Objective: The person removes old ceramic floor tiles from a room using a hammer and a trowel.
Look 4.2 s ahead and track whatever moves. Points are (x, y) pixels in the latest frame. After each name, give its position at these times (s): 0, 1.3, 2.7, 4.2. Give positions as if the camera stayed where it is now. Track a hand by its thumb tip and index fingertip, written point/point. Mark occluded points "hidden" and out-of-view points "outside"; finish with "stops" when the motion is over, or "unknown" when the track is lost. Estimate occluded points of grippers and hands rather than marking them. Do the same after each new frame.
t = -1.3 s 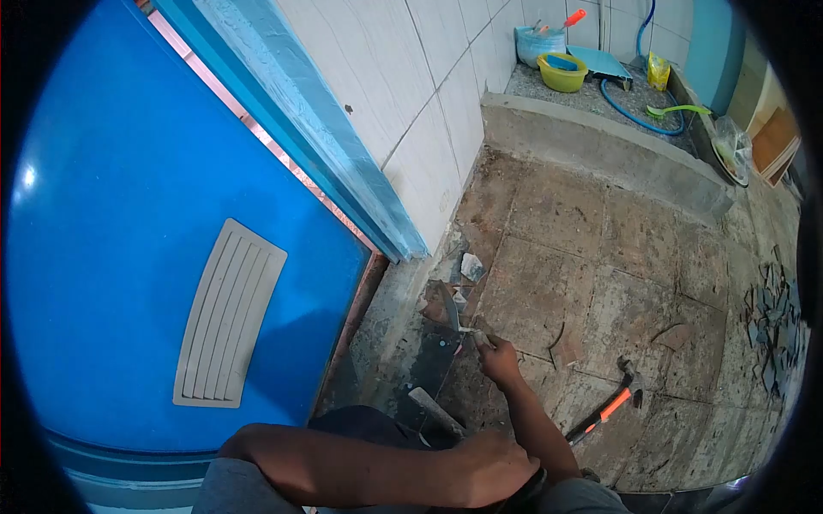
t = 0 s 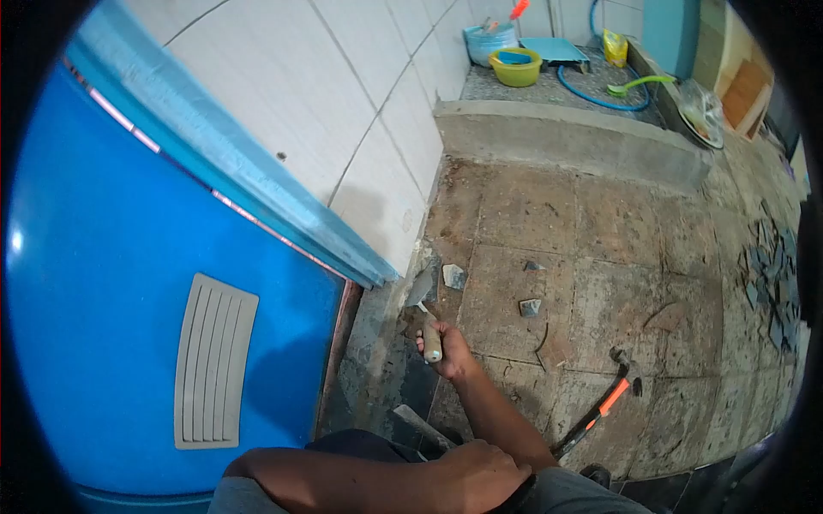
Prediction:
steel trowel with wooden handle: (423, 301) (465, 326) (542, 389) (678, 290)
flat metal chisel: (423, 427) (433, 427) (499, 430) (510, 387)
triangular grey tile shard: (426, 266) (490, 291) hidden hidden
left hand: (505, 479)/(495, 474) (514, 483)/(505, 477) (556, 486)/(563, 470) (559, 443)/(567, 423)
right hand: (434, 320)/(427, 323) (470, 360)/(480, 343) (562, 424)/(563, 398) (674, 325)/(680, 316)

